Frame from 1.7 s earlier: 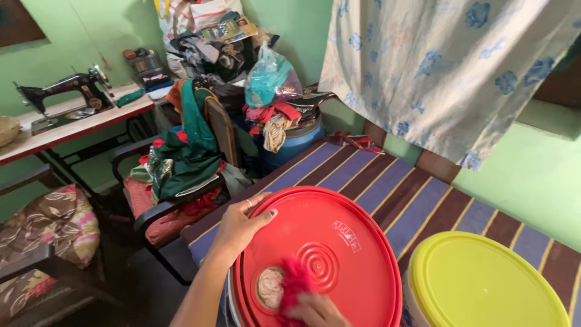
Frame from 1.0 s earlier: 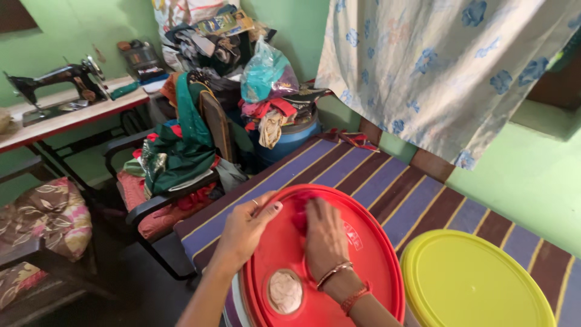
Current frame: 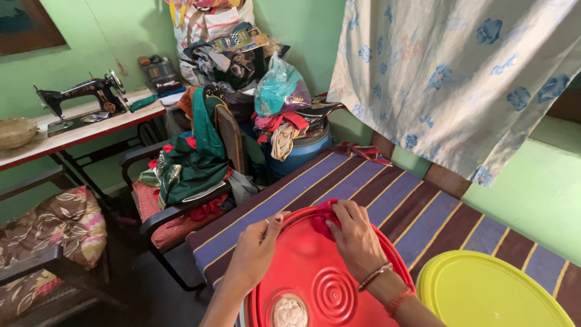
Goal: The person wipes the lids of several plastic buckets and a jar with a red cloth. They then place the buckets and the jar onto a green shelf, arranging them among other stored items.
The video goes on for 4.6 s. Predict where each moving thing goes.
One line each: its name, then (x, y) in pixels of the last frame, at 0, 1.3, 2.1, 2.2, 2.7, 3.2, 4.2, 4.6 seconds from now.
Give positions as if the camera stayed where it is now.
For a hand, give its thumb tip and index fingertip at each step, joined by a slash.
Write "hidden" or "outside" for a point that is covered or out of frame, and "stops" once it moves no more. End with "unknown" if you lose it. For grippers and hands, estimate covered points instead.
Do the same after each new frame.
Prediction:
red cloth: (324, 218) (383, 262) (304, 253) (298, 256) (350, 248) (287, 248) (316, 254) (270, 233)
large bucket with red lid: (329, 282) (314, 284) (298, 268) (295, 275) (310, 263) (343, 274) (288, 246) (281, 242)
left hand: (278, 215)/(283, 217) (285, 210)/(285, 195) (259, 205)/(261, 202) (258, 206)/(262, 201) (260, 248)/(236, 220) (277, 213)/(288, 204) (236, 212)/(234, 204) (227, 208)/(223, 199)
right hand: (334, 223)/(336, 208) (393, 276)/(403, 268) (309, 270)/(324, 240) (311, 275)/(322, 242) (346, 273)/(371, 254) (296, 280)/(293, 235) (332, 287)/(323, 250) (281, 252)/(285, 230)

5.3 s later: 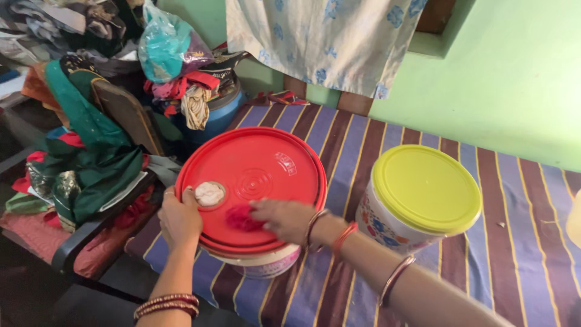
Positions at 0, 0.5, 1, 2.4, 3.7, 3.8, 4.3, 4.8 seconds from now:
red cloth: (243, 217) (237, 208) (276, 182) (390, 161) (422, 183) (424, 177) (415, 195) (429, 197)
left hand: (189, 188)/(178, 186) (198, 212)/(165, 213) (204, 219)/(166, 205) (311, 197)/(283, 167) (437, 187)/(413, 176) (440, 185)/(415, 176) (492, 166)/(471, 138) outside/(565, 145)
right hand: (270, 223)/(256, 209) (256, 228)/(257, 215) (297, 192)/(292, 183) (417, 179)/(432, 165) (464, 206)/(449, 191) (469, 195)/(456, 182) (482, 203)/(471, 179) outside

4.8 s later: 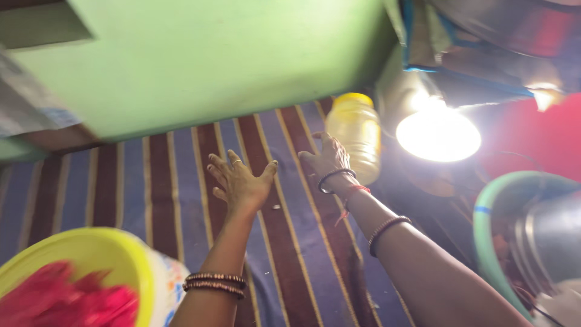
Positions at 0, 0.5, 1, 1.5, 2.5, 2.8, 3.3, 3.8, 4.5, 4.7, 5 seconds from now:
red cloth: (68, 300) (68, 300) (68, 300) (68, 300) (68, 300) (68, 300) (68, 300) (68, 300) (40, 311) (31, 316) outside
clear plastic jar: (355, 139) (348, 149) (334, 154) (306, 181) outside outside outside outside outside stops
yellow jar lid: (352, 100) (355, 105) (346, 108) (283, 135) outside hidden outside outside outside stops
left hand: (276, 166)/(226, 153) (341, 137)/(303, 147) (346, 135)/(321, 148) (306, 177)/(302, 195) unknown
right hand: (298, 156)/(316, 136) (338, 145)/(380, 124) (343, 131)/(376, 136) (327, 165)/(348, 160) outside unknown

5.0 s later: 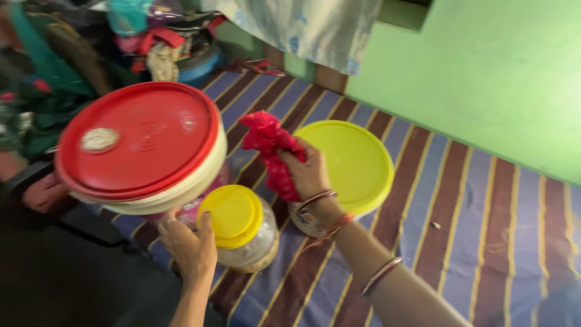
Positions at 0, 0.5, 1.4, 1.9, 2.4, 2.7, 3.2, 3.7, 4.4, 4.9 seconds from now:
red cloth: (271, 148) (202, 213) (206, 225) (245, 227) (226, 233) (191, 227) (214, 220) (234, 207) (260, 212) (269, 206)
clear plastic jar: (249, 243) (231, 263) (200, 276) (192, 278) (192, 281) (180, 279) (209, 289) (231, 277) (251, 275) (247, 276)
yellow jar lid: (231, 215) (238, 251) (177, 293) (165, 286) (172, 288) (164, 279) (212, 263) (228, 243) (250, 248) (251, 231)
left hand: (211, 214)/(187, 205) (210, 220)/(213, 216) (159, 253)/(137, 277) (173, 270)/(146, 258) (185, 286)/(157, 251) (175, 271)/(148, 242) (198, 311)/(206, 222) (246, 262)/(206, 205) (231, 294)/(252, 210) (255, 271)/(234, 201)
right hand: (279, 157)/(276, 145) (227, 245)/(209, 223) (210, 242)/(217, 233) (257, 233)/(258, 234) (243, 232)/(246, 232) (210, 250)/(211, 240) (232, 239)/(231, 226) (253, 220)/(253, 210) (272, 220)/(274, 215) (282, 217)/(281, 217)

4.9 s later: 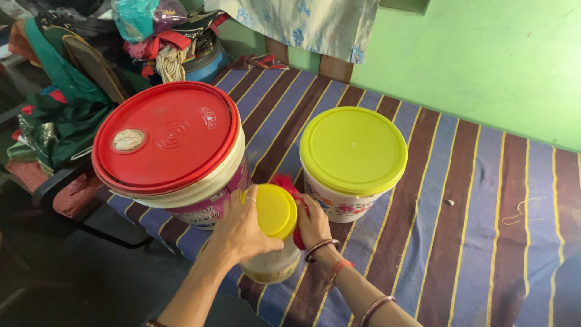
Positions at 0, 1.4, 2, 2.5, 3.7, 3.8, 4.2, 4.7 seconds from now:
red cloth: (286, 186) (330, 197) (358, 140) (276, 248) (264, 220) (261, 219) (268, 197) (290, 200)
clear plastic jar: (271, 250) (285, 244) (277, 230) (290, 233) (285, 215) (287, 215) (290, 199) (305, 202)
yellow jar lid: (271, 211) (282, 220) (340, 160) (344, 154) stops
left hand: (277, 247)/(253, 182) (288, 259)/(283, 192) (267, 269)/(270, 191) (274, 270)/(284, 198) (244, 198)/(256, 203) (240, 198)/(255, 200) (232, 182)/(238, 190) (251, 193)/(269, 196)
right hand: (299, 197)/(298, 198) (286, 252)/(289, 188) (344, 146)/(357, 114) (270, 293)/(285, 276) (260, 267)/(262, 259) (257, 250)/(259, 243) (273, 264)/(274, 253) (272, 255)/(271, 240)

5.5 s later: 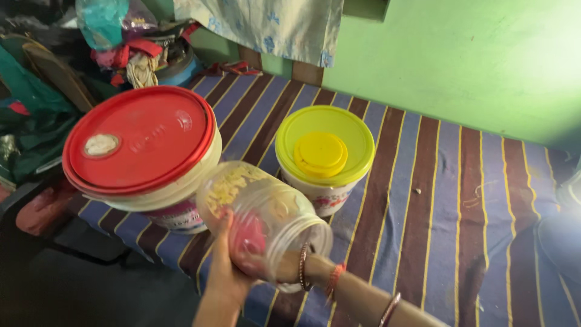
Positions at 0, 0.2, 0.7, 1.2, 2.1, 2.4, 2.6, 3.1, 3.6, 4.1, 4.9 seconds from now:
red cloth: (247, 236) (265, 229) (279, 249) (271, 245) (270, 256) (271, 220) (268, 235) (273, 251) (283, 247) (334, 206) (297, 207)
clear plastic jar: (261, 224) (257, 226) (280, 229) (270, 217) (254, 238) (258, 230) (258, 234) (259, 250) (263, 246) (262, 233) (252, 251)
left hand: (227, 215)/(253, 215) (227, 214)/(253, 218) (234, 222)/(241, 241) (238, 221)/(248, 234) (246, 220)/(246, 237) (267, 213)/(250, 201) (276, 214)/(275, 204) (294, 254)/(281, 224) (274, 225)/(278, 213) (259, 221)/(250, 209) (215, 231)/(227, 257)
right hand: (255, 272)/(248, 253) (266, 273)/(252, 257) (278, 271)/(277, 246) (270, 269)/(261, 246) (280, 279)/(274, 268) (260, 246)/(260, 227) (267, 241)/(259, 236) (284, 263)/(278, 266) (287, 262)/(298, 257) (361, 186)/(343, 182) (290, 215)/(296, 222)

